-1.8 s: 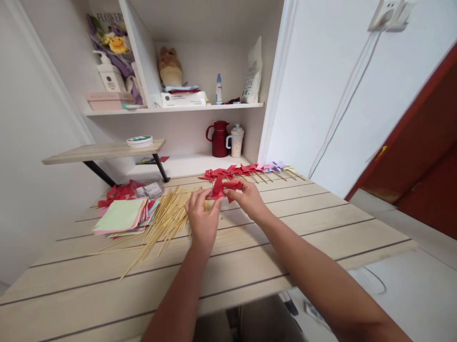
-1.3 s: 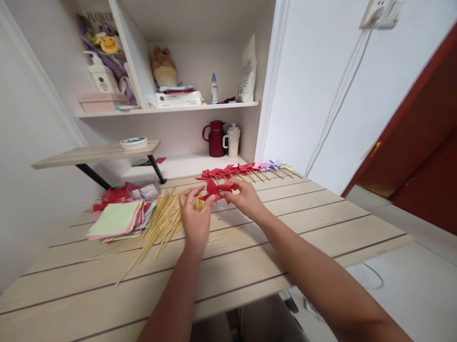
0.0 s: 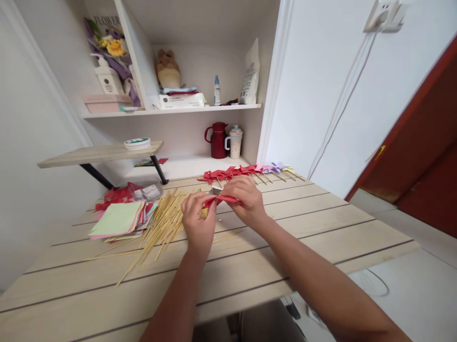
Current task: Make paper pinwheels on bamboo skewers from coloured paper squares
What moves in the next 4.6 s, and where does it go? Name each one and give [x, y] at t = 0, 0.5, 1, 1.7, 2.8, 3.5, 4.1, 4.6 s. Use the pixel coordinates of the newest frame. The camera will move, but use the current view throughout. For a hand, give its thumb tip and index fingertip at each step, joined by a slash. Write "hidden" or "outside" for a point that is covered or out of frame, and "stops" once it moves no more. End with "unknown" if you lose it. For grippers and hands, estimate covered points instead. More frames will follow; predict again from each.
red paper pinwheel: [218, 199] [223, 190] [217, 199] [217, 198] [217, 197] [217, 196] [216, 197] [213, 207]
bamboo skewer: hidden hidden hidden hidden hidden [177, 200] [162, 196] [171, 198]
left hand: [214, 199]/[215, 198] [156, 199]/[167, 196] [121, 212]/[134, 210] [173, 219]/[174, 219] [172, 223]/[172, 226] [172, 211]/[176, 211] [170, 204]/[165, 204] [174, 202]/[177, 199]
right hand: [221, 196]/[219, 200] [229, 190]/[227, 193] [223, 198]/[222, 202] [222, 198]/[223, 202] [222, 196]/[223, 200] [223, 196]/[223, 199] [222, 197]/[221, 200] [219, 202]/[218, 206]

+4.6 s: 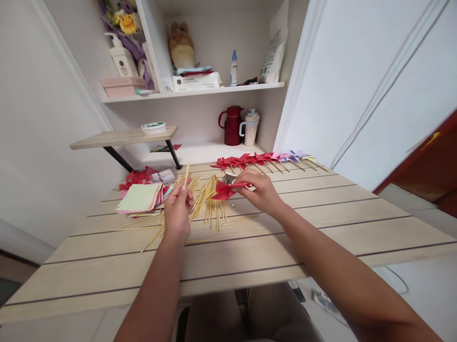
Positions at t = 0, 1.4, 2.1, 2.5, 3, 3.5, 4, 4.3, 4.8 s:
bamboo skewer: [186, 181] [200, 179] [198, 180] [183, 189] [179, 184] [214, 187] [223, 188] [222, 190] [215, 190]
left hand: [189, 184]/[191, 181] [199, 186]/[205, 186] [198, 184]/[202, 191] [189, 189]/[186, 187] [182, 184]/[184, 186] [209, 197]/[213, 191] [214, 200]/[220, 196] [213, 200]/[221, 196] [212, 198]/[217, 193]

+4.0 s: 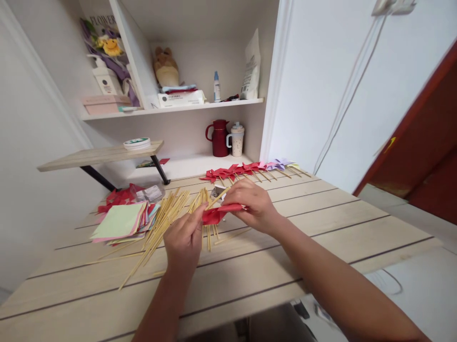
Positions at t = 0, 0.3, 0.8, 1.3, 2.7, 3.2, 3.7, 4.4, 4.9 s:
bamboo skewer: [211, 204] [210, 206] [203, 208] [203, 207] [206, 206] [201, 196] [195, 197] [173, 213] [189, 204]
left hand: [202, 219]/[208, 213] [201, 219]/[209, 213] [199, 217]/[205, 210] [196, 219]/[201, 210] [194, 219]/[201, 211] [194, 213]/[198, 201] [192, 214]/[193, 203] [189, 208]/[197, 206] [193, 209]/[187, 203]

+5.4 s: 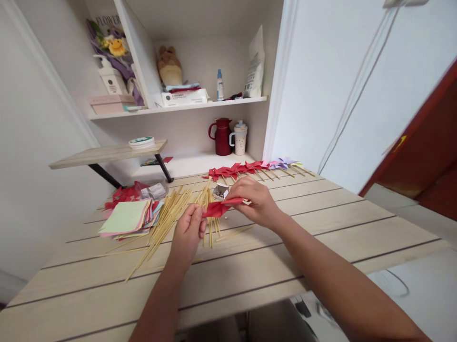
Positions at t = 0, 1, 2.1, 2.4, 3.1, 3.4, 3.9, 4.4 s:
bamboo skewer: [202, 203] [205, 206] [153, 212] [155, 227] [171, 211] [173, 207] [182, 210] [184, 195]
left hand: [205, 207]/[205, 220] [210, 214]/[215, 225] [165, 218]/[155, 211] [162, 226]/[158, 230] [176, 217]/[175, 213] [175, 199]/[176, 205] [181, 205]/[182, 208] [196, 197]/[197, 195]

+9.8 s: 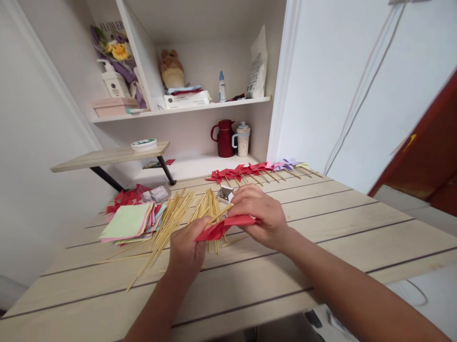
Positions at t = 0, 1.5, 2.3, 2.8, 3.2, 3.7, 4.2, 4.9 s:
right hand: [232, 216]/[227, 219] [232, 218]/[230, 221] [232, 222]/[229, 222] [232, 219]/[227, 223] [227, 221]/[223, 226] [225, 225]/[221, 227] [231, 218]/[226, 222] [234, 214]/[229, 220]

